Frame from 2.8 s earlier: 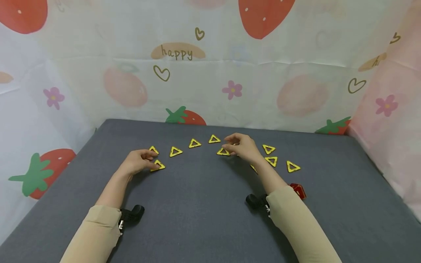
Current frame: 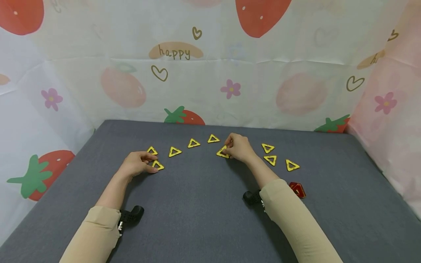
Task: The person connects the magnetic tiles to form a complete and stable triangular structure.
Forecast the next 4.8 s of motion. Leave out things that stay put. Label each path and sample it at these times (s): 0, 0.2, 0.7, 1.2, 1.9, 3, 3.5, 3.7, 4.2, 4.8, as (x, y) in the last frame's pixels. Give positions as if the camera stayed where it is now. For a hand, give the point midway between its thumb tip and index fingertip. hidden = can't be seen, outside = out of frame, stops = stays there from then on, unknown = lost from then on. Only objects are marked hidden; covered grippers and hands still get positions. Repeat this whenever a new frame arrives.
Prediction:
yellow and red triangular magnetic tile: (223, 152) (223, 153) (223, 154) (220, 170) (217, 192) (218, 197) stops
yellow and red triangular magnetic tile: (157, 166) (157, 166) (157, 166) (157, 166) (157, 166) (157, 166) (156, 165) (157, 166) (169, 167) (187, 172)
left hand: (160, 162) (160, 162) (160, 162) (160, 162) (160, 162) (159, 162) (159, 161) (158, 160) (169, 160) (187, 164)
right hand: (221, 147) (222, 146) (221, 148) (220, 165) (216, 185) (215, 192) stops

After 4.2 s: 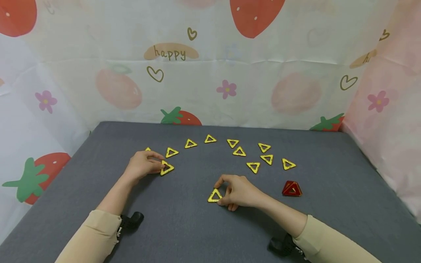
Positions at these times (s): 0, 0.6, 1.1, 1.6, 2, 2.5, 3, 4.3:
yellow and red triangular magnetic tile: (166, 168) (184, 172) (199, 182) (207, 190) (209, 192) stops
left hand: (166, 160) (184, 165) (198, 174) (205, 184) (207, 185) (208, 190) (208, 193) (208, 194)

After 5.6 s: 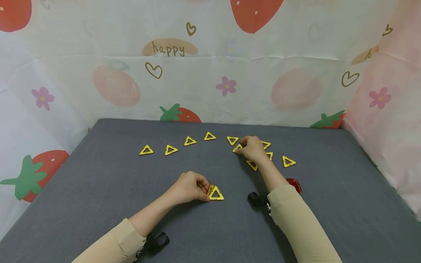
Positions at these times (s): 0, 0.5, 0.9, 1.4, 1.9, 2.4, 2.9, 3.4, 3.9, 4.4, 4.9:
yellow and red triangular magnetic tile: (239, 149) (239, 149) (238, 148) (234, 149) (231, 156) (230, 169) (225, 182) (224, 187) (222, 188) stops
right hand: (234, 144) (234, 145) (233, 145) (230, 145) (228, 152) (228, 163) (221, 175) (220, 180) (218, 183) stops

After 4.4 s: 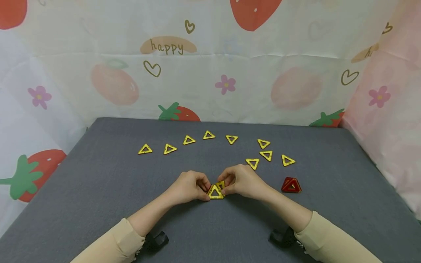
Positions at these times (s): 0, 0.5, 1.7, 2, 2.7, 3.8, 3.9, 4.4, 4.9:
right hand: (216, 183) (215, 184) (213, 187) (213, 188) (213, 188) (233, 159) (239, 156) (246, 158) (246, 161)

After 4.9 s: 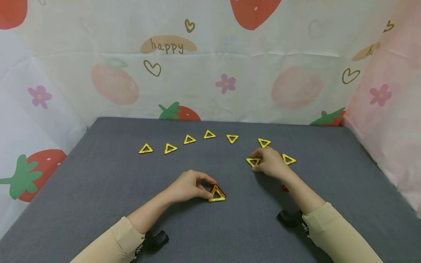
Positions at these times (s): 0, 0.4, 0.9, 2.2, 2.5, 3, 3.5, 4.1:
yellow and red triangular magnetic tile: (253, 162) (254, 162) (253, 163) (236, 169) (232, 177) (229, 184) (221, 195) (218, 197)
right hand: (246, 160) (246, 161) (245, 163) (232, 167) (229, 174) (225, 179) (217, 190) (213, 193)

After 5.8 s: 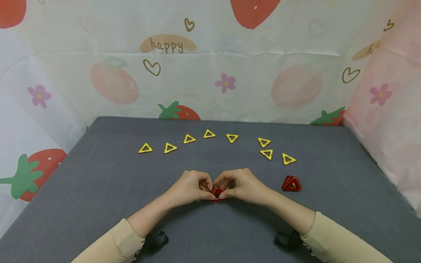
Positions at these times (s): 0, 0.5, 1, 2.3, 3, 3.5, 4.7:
yellow and red triangular magnetic tile: hidden hidden (217, 199) (252, 181) (271, 184) stops
yellow and red triangular magnetic tile: (214, 191) (214, 192) (215, 191) (249, 174) (269, 177) (269, 179) (268, 180)
yellow and red triangular magnetic tile: hidden (220, 191) (220, 191) (255, 173) (274, 176) (275, 179) (275, 180)
yellow and red triangular magnetic tile: (217, 195) (217, 195) (217, 195) (252, 177) (271, 180) (272, 183) (271, 183)
left hand: (211, 191) (211, 191) (212, 192) (244, 174) (261, 176) (261, 178) (242, 170)
right hand: (213, 187) (214, 188) (215, 187) (250, 175) (267, 175) (269, 179) (265, 153)

